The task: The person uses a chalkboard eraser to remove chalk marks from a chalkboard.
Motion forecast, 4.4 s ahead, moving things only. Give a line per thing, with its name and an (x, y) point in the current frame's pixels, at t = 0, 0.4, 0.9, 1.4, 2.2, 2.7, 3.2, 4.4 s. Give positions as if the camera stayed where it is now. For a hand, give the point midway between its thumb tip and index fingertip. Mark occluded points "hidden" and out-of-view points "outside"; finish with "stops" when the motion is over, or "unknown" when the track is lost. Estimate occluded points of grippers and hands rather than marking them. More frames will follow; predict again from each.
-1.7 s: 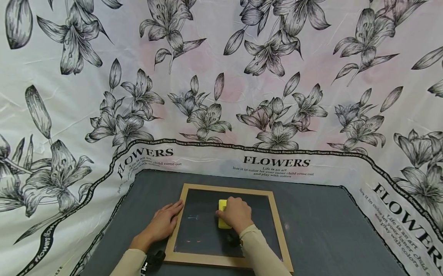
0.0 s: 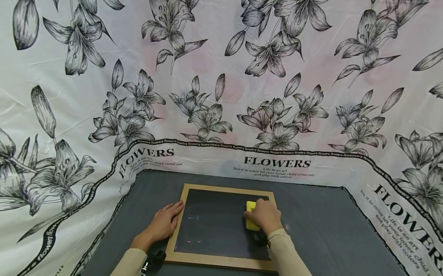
yellow chalkboard eraser: (253, 215) (257, 216) (259, 216) (259, 217) (252, 215) (245, 215) (240, 214) (224, 213)
right hand: (255, 211) (259, 211) (261, 212) (261, 212) (254, 212) (247, 211) (241, 210) (226, 209)

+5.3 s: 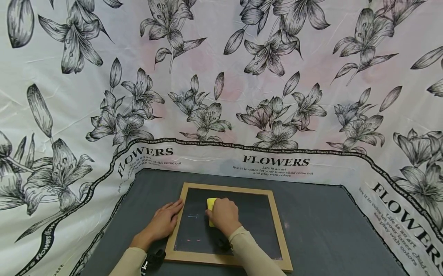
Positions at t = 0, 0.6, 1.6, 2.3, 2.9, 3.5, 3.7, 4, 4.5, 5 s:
yellow chalkboard eraser: (213, 212) (206, 211) (195, 213) (194, 220) (195, 220) (235, 190) (251, 189) (273, 197) (291, 212) hidden
right hand: (216, 208) (207, 209) (199, 214) (196, 221) (198, 219) (236, 189) (253, 188) (275, 193) (293, 208) unknown

